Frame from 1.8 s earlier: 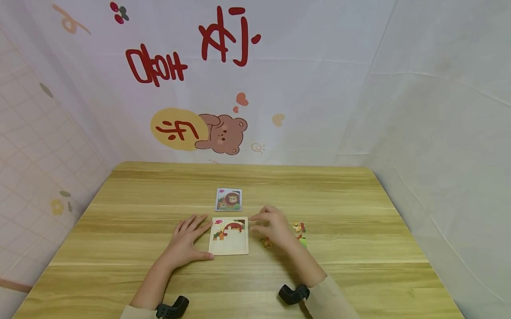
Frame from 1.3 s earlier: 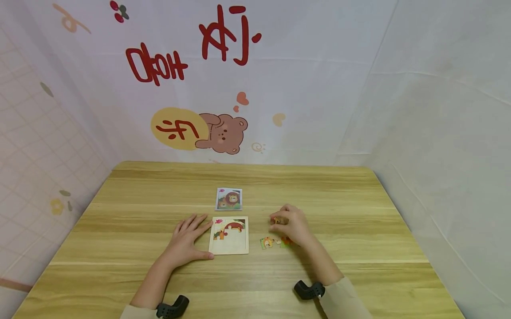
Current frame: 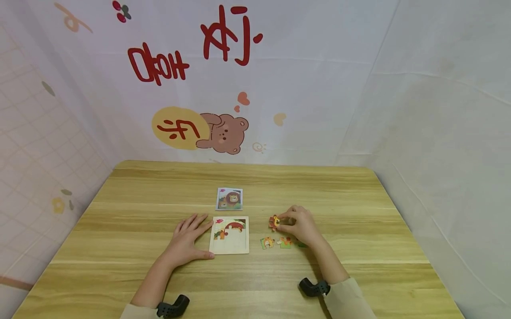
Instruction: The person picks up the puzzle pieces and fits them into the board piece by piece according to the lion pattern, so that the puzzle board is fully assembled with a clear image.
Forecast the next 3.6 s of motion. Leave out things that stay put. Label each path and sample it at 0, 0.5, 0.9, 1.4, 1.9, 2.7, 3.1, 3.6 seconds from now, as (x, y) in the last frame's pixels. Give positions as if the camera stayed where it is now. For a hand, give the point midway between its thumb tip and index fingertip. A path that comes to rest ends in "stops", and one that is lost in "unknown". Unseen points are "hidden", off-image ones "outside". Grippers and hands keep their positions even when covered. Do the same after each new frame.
puzzle piece with lion's left mane and cheek: (274, 222) (265, 224) (253, 229) (237, 232) (231, 232) stops
right hand: (277, 226) (268, 228) (254, 232) (240, 236) (233, 237) (230, 236) stops

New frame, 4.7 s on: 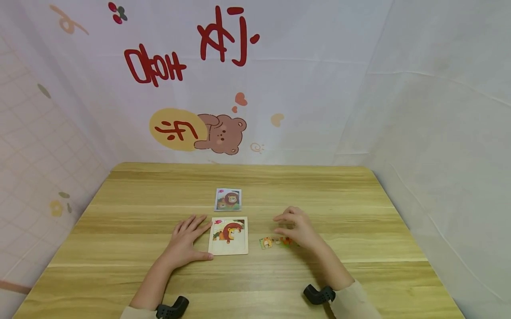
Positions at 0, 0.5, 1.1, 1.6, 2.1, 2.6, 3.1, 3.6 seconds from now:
puzzle piece with lion's right face and mane: (299, 226) (299, 226) (299, 228) (299, 227) (290, 227) (269, 227) (253, 231) (241, 233)
right hand: (275, 229) (296, 229) (303, 229) (303, 229) (294, 230) (273, 230) (254, 234) (244, 237)

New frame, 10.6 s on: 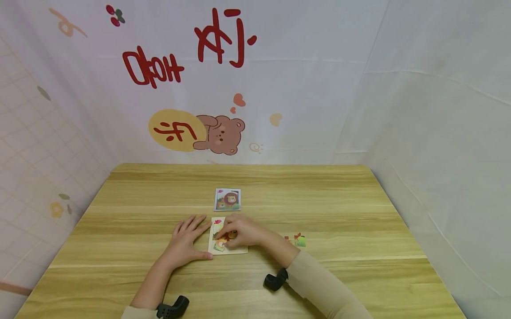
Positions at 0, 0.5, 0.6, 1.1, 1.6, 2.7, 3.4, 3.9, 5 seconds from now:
puzzle piece with lion's body and grass: (287, 237) (287, 237) (287, 237) (287, 237) (287, 237) hidden (284, 241) (284, 242) (258, 242)
right hand: (219, 245) (217, 244) (216, 244) (217, 246) (215, 246) (256, 239) (285, 246) (286, 247) (262, 246)

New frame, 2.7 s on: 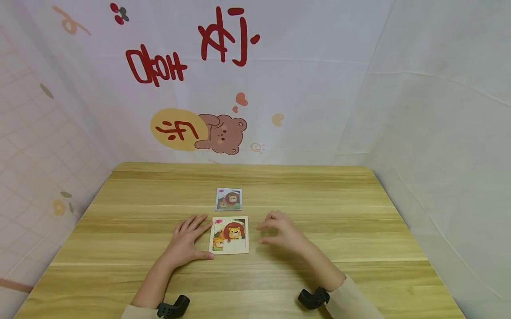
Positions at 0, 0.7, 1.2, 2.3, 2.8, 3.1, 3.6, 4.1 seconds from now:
puzzle piece with lion's body and grass: hidden (285, 241) (286, 242) (260, 242) (239, 244) (232, 245) stops
right hand: (257, 239) (286, 246) (288, 247) (263, 246) (241, 247) (234, 248) (230, 249) (227, 248)

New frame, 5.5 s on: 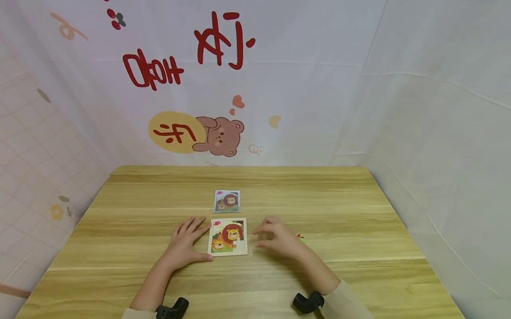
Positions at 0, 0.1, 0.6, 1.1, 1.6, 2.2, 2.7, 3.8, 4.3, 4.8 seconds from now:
green corner puzzle piece with red tip: (301, 237) (301, 237) (301, 237) (300, 241) (300, 242) (292, 240) (279, 237) (248, 243) (241, 246) (240, 246)
right hand: (253, 243) (260, 243) (289, 244) (302, 246) (303, 246) (296, 245) (282, 242) (251, 247) (244, 250) (241, 250)

